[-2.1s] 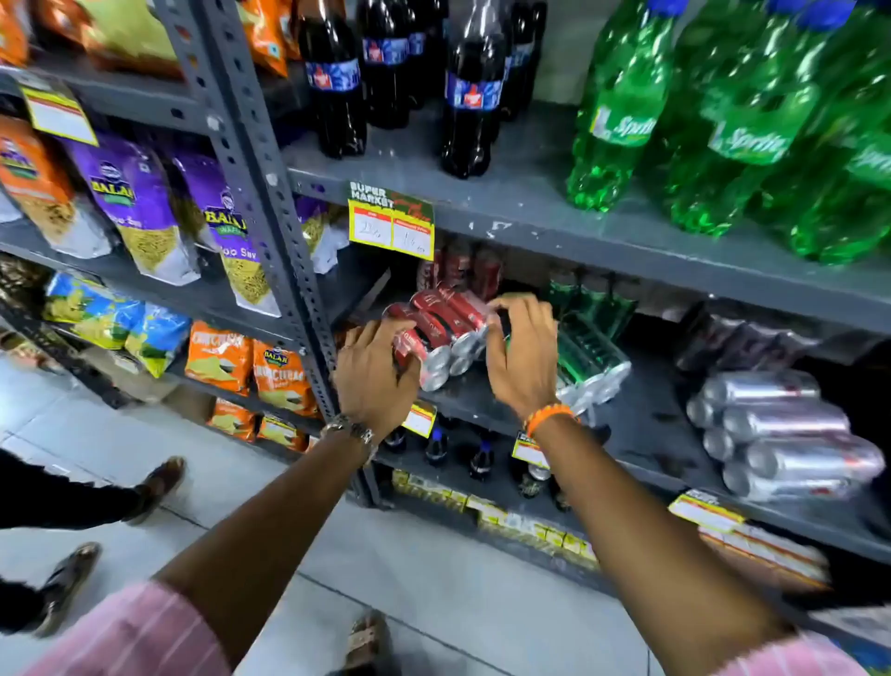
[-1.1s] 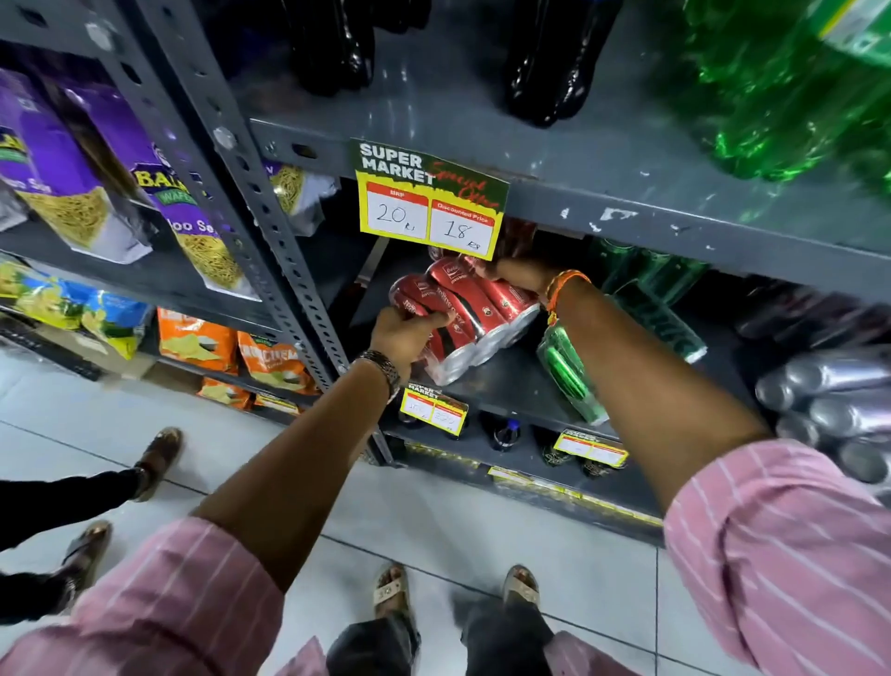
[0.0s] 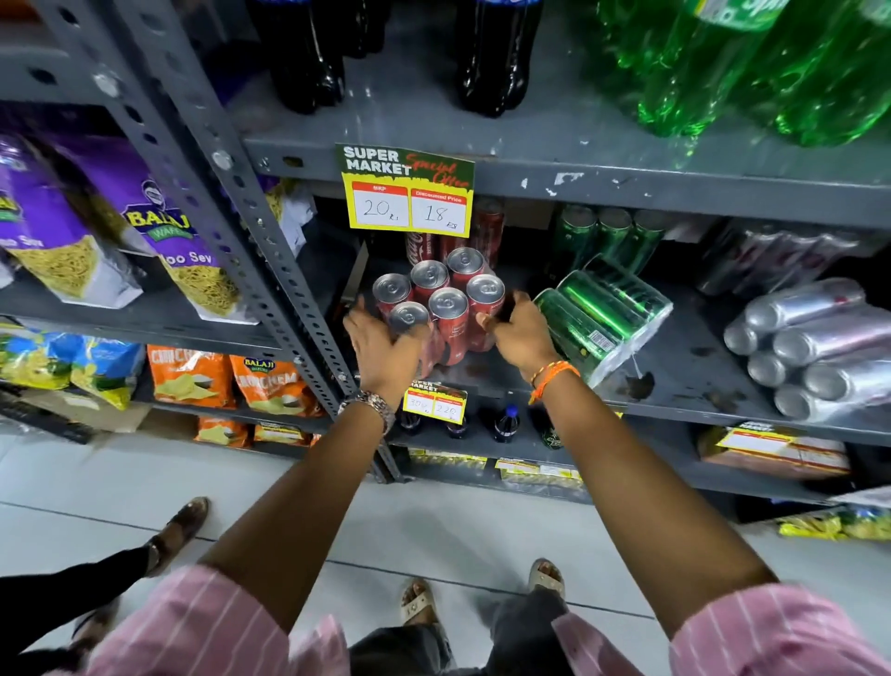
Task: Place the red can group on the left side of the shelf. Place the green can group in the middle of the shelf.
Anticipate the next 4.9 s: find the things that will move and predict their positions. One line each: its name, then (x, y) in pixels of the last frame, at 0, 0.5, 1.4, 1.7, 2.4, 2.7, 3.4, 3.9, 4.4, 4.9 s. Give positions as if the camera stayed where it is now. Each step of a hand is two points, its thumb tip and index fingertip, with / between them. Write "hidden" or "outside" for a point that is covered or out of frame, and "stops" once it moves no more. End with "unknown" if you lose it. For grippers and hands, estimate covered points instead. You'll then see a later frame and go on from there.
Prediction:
red Coca-Cola can six-pack: (439, 309) (438, 312) (441, 309) (438, 307) (436, 310) (431, 313) (405, 313) stops
green Sprite can six-pack: (601, 319) (601, 319) (601, 319) (601, 319) (601, 319) (601, 319) (589, 327) (598, 325) (611, 316) (620, 332)
left hand: (425, 325)/(356, 307) (392, 288)/(393, 288) (405, 291)/(390, 284) (438, 239)/(439, 243) (382, 291)/(371, 294) (382, 298)/(366, 298) (591, 321)/(567, 329) (601, 324)/(580, 328) (607, 348)/(577, 322) (614, 325)/(559, 276)
right hand: (478, 318)/(495, 306) (487, 308)/(496, 297) (474, 269)/(480, 264) (422, 337)/(455, 309) (484, 304)/(485, 278) (485, 300)/(484, 275) (614, 268)/(629, 270) (618, 279)/(623, 280) (658, 323)/(668, 307) (673, 347)/(702, 326)

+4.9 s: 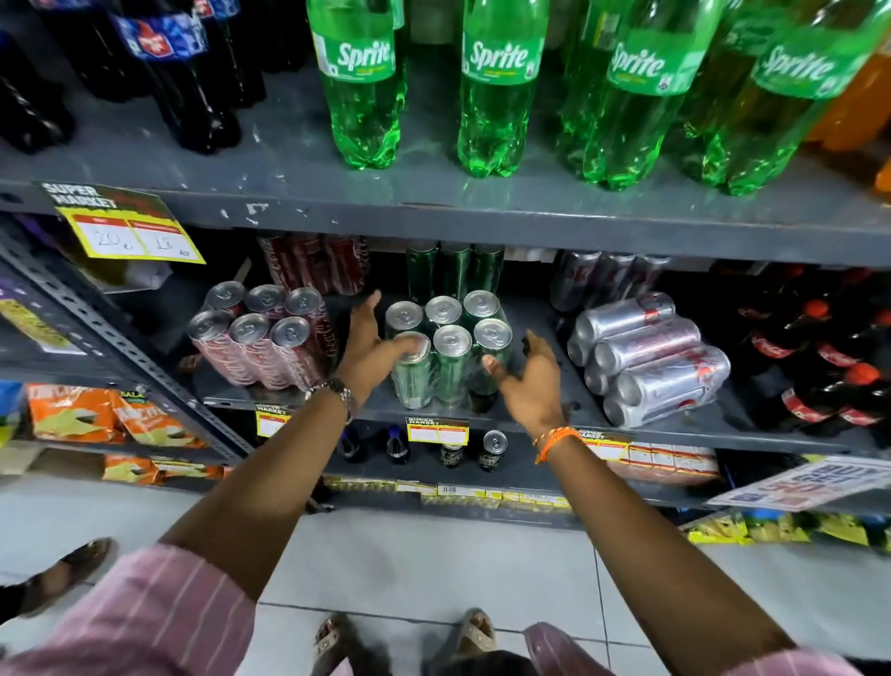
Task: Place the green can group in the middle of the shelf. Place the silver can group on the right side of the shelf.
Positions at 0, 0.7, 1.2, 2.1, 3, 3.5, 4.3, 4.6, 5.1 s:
green Sprite can six-pack: (447, 348) (448, 342) (445, 342) (435, 336) stops
silver Diet Coke can six-pack: (649, 358) (649, 358) (649, 358) (649, 358) (649, 358) (636, 367) (639, 337) (638, 349) (649, 349)
left hand: (420, 342)/(379, 297) (420, 349)/(411, 339) (438, 269)/(440, 280) (384, 321)/(390, 323) (594, 316)/(581, 292) (656, 319)/(636, 324) (633, 358)/(593, 333) (620, 383)/(594, 355) (639, 282)/(616, 296)
right hand: (486, 361)/(522, 340) (481, 308)/(484, 305) (446, 366)/(470, 361) (489, 325)/(488, 305) (681, 372)/(706, 364) (677, 354)/(676, 384) (681, 346)/(690, 323) (673, 376)/(693, 336) (704, 346)/(711, 344)

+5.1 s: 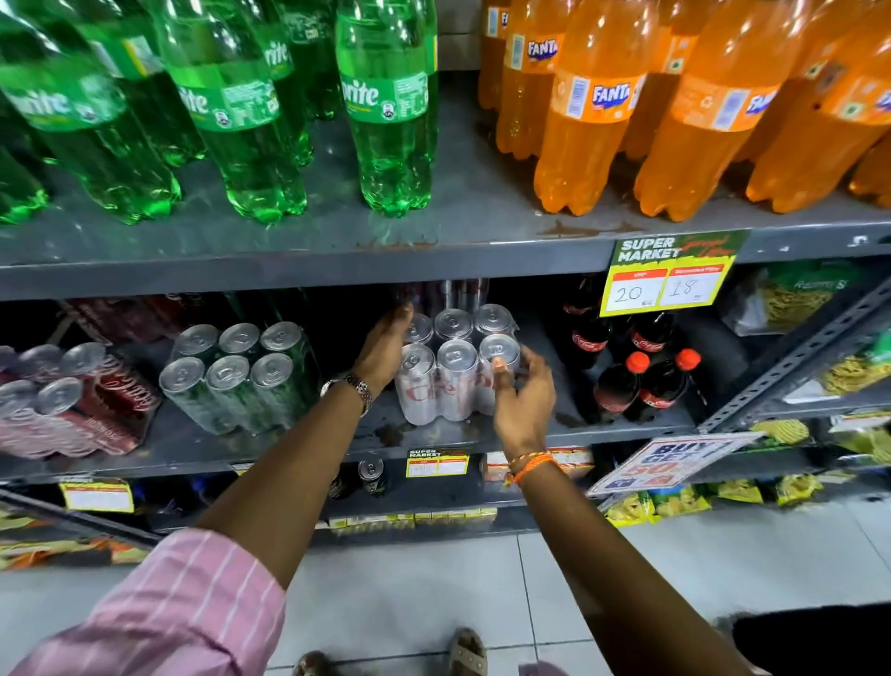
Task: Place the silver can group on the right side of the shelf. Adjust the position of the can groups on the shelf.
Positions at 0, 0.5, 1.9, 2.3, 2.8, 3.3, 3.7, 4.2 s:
left hand: (414, 300)/(421, 313) (408, 369)/(421, 364) (389, 378)/(385, 370) (425, 421)/(397, 378) (427, 425)/(401, 384) (426, 432)/(402, 392) (230, 435)/(216, 419) (212, 421)/(192, 382)
right hand: (492, 355)/(512, 350) (485, 323)/(482, 323) (495, 330)/(493, 332) (462, 414)/(483, 389) (473, 415)/(495, 393) (470, 419)/(494, 388) (371, 417)/(390, 392) (257, 402)/(292, 378)

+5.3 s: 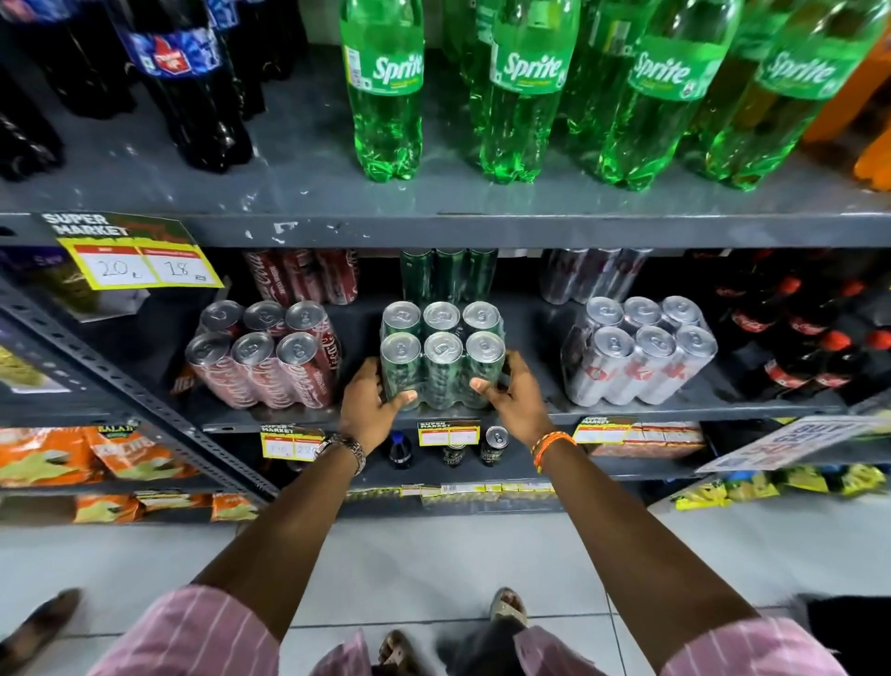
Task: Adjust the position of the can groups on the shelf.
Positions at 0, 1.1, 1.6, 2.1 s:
left hand: (418, 394)/(390, 365) (233, 397)/(223, 376) (225, 404)/(208, 380) (225, 404)/(210, 380)
right hand: (467, 379)/(486, 355) (304, 389)/(316, 366) stops

